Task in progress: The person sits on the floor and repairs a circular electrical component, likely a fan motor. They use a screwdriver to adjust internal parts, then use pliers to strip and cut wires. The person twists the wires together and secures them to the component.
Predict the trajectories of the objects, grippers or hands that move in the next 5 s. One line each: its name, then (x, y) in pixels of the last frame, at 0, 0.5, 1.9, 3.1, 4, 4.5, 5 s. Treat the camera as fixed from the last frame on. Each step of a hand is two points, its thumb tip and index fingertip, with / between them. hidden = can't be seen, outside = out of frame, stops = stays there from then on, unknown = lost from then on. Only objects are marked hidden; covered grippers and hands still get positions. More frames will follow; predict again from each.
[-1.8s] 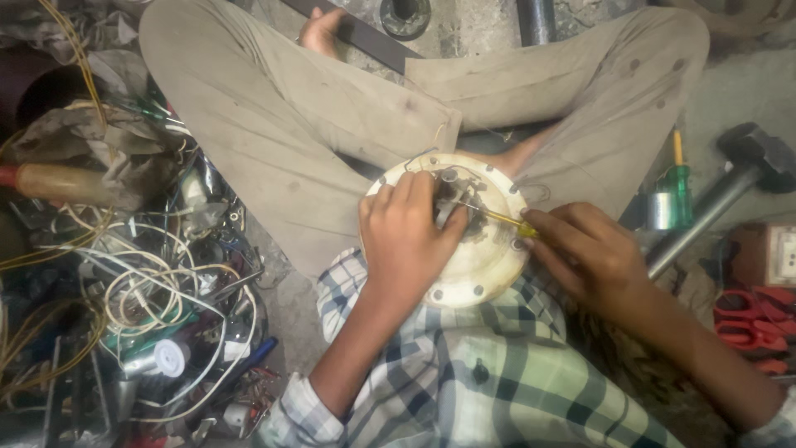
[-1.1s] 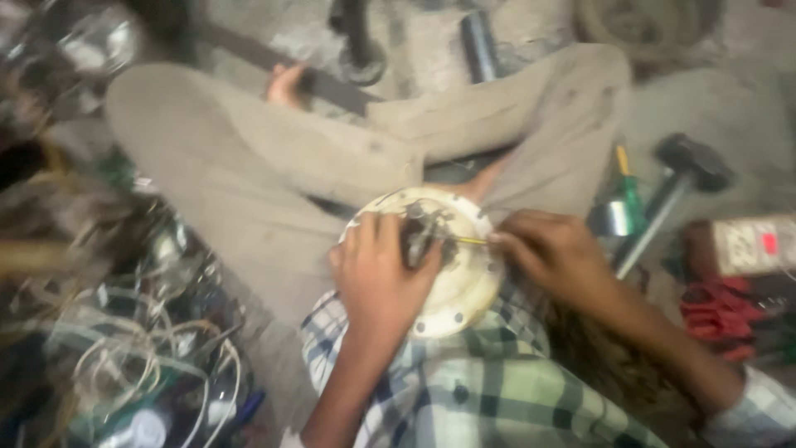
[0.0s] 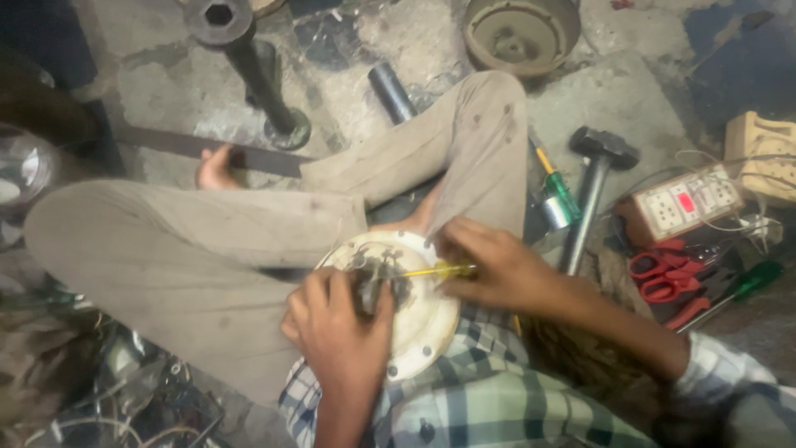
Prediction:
round cream fan motor: (382, 305) (360, 307) stops
small yellow screwdriver: (435, 271) (417, 266) (412, 261) (415, 257) (415, 261) stops
left hand: (388, 291)/(354, 277) (348, 286)/(320, 268) (346, 268)/(357, 262) (347, 270)/(363, 263) stops
right hand: (442, 284)/(443, 258) (435, 274)/(432, 261) (428, 263)/(422, 254) (425, 265)/(421, 251) (423, 279)/(424, 254) (424, 269)/(415, 253) (432, 273)/(414, 248)

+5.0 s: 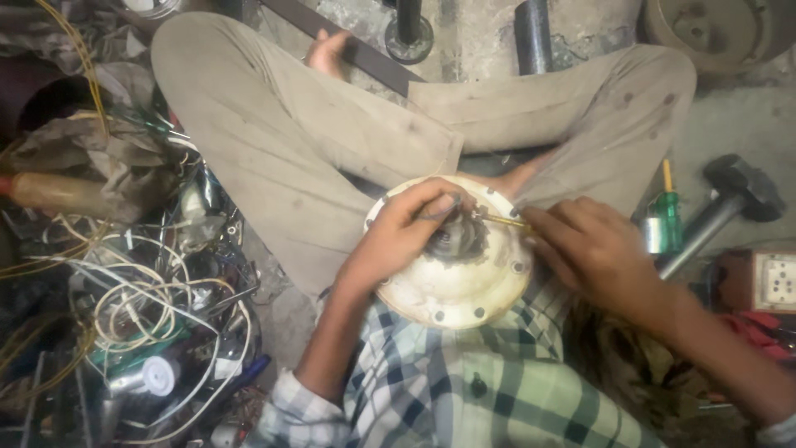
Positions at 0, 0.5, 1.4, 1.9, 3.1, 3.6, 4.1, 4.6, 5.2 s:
small yellow screwdriver: (514, 223) (512, 238) (510, 245) (501, 238) (497, 239) (557, 263) (600, 280) stops
left hand: (452, 206)/(467, 207) (456, 206)/(470, 207) (456, 207)/(471, 209) (452, 201)/(470, 208) (455, 202)/(472, 210) (430, 181)/(429, 163) (421, 225)/(414, 187) (483, 257)/(418, 167) (444, 219)/(454, 190)
right hand: (533, 243)/(527, 210) (523, 257)/(524, 226) (517, 263)/(520, 231) (511, 254)/(512, 235) (513, 246)/(506, 261) (656, 201)/(640, 208) (648, 207)/(665, 215) (478, 193)/(468, 175) (514, 217)/(506, 202)

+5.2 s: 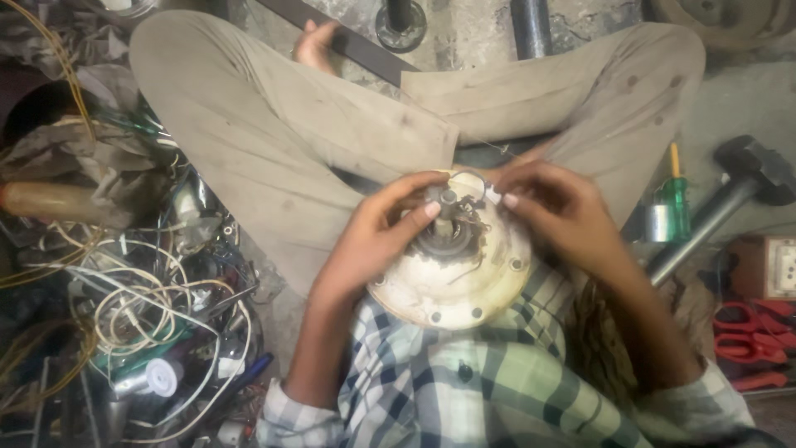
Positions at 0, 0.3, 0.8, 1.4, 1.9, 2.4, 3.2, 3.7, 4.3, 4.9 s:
round cream fan motor: (449, 248) (446, 245) (442, 243) (441, 240) (440, 244) (439, 245) (486, 240) (478, 254) (477, 245) (477, 256)
left hand: (436, 212)/(446, 181) (438, 205)/(451, 171) (478, 248)/(456, 215) (436, 231)/(437, 219) (426, 204)/(420, 245) (438, 233)/(424, 190) (524, 238)/(544, 210) (496, 215)/(496, 193) (486, 198)/(489, 202) (488, 221)/(494, 217)
right hand: (510, 207)/(501, 191) (485, 249)/(478, 230) (479, 236)/(488, 224) (474, 227)/(482, 216) (475, 225)/(480, 213) (475, 225)/(479, 213) (522, 210)/(520, 199) outside outside outside

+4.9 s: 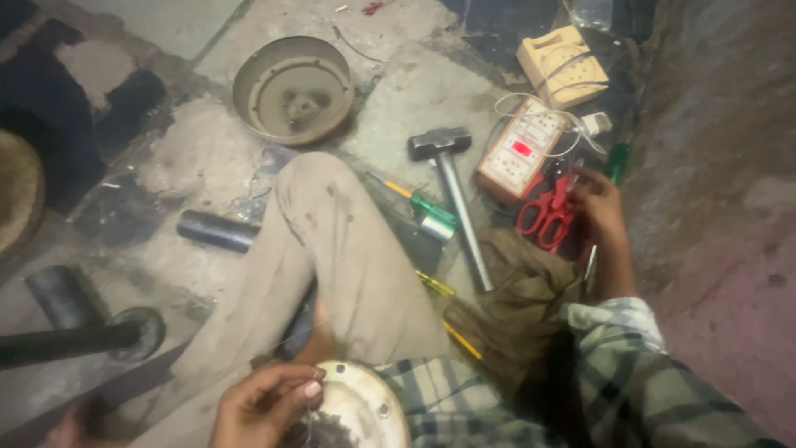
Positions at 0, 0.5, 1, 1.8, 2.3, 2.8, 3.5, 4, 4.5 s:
round cream fan motor: (336, 421) outside outside outside outside outside stops
red-handled wire stripper pliers: (572, 187) hidden hidden (299, 345) (270, 412) (254, 433) (250, 435) (261, 419) (255, 433)
left hand: (314, 389)/(317, 377) (307, 357)/(309, 353) (285, 381)/(295, 368) (256, 384)/(266, 384) (243, 394)/(256, 382) (237, 406)/(248, 391) (243, 407)/(244, 390) (241, 405)/(244, 390) (245, 410)/(244, 397)
right hand: (570, 188)/(574, 170) (554, 174)/(551, 172) unknown

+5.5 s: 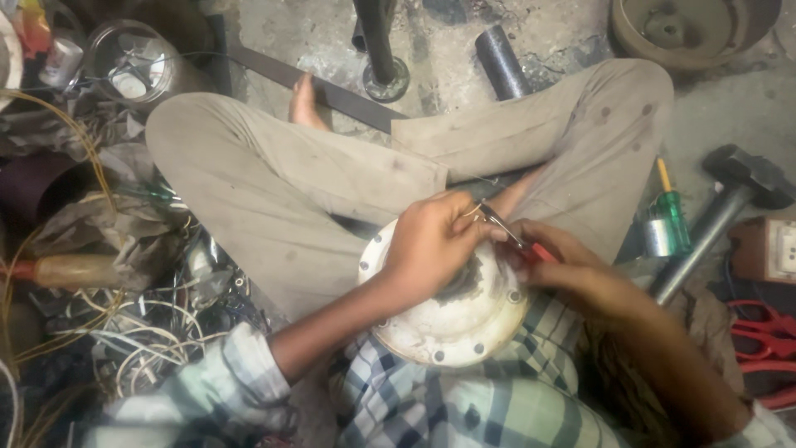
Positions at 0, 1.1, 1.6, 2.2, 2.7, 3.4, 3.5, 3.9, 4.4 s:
red-handled wire stripper pliers: (520, 243) (674, 215) (683, 212) stops
left hand: (499, 228)/(452, 234) (476, 230)/(486, 222) (463, 247)/(482, 224) (472, 229)/(475, 202) (417, 293)/(395, 264) (431, 274)/(412, 225) (429, 272)/(414, 222) (441, 246)/(440, 229) (420, 268)/(421, 236)
right hand: (522, 277)/(500, 239) (642, 219)/(704, 201) (506, 228)/(504, 207) (580, 202)/(578, 193) (485, 219)/(465, 196) (497, 229)/(485, 226) (500, 232)/(487, 228) (508, 251)/(500, 243) (492, 291)/(486, 280)

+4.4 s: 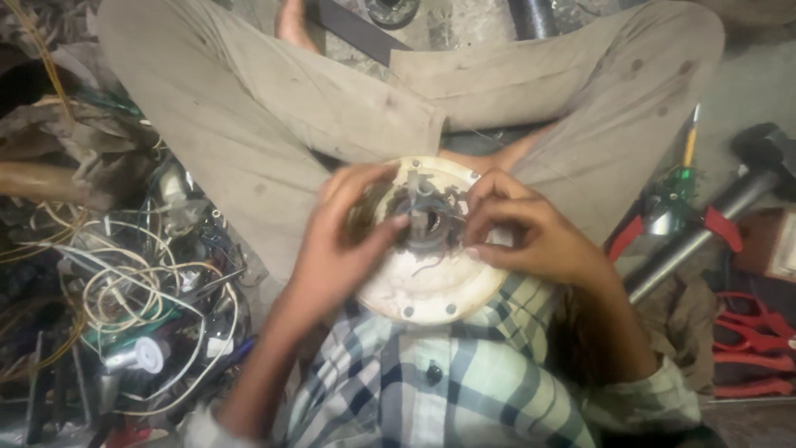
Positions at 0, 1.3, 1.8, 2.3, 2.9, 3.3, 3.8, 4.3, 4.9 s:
round cream fan motor: (427, 239) (446, 176) (459, 176) (477, 172) (483, 171) (482, 173) (485, 168) (483, 172) (445, 213)
left hand: (398, 225)/(404, 190) (481, 93)/(479, 120) (484, 89)/(499, 115) (514, 84)/(529, 117) (517, 80)/(533, 110) (517, 82)/(535, 113) (519, 70)/(532, 105) (521, 69)/(534, 99) (440, 73)/(468, 24)
right hand: (474, 259)/(469, 248) (488, 130)/(499, 127) (470, 125)/(481, 120) (501, 125)/(515, 120) (500, 115)/(510, 110) (498, 116)/(508, 114) (498, 113)/(506, 107) (513, 113)/(520, 107) (492, 139)/(497, 136)

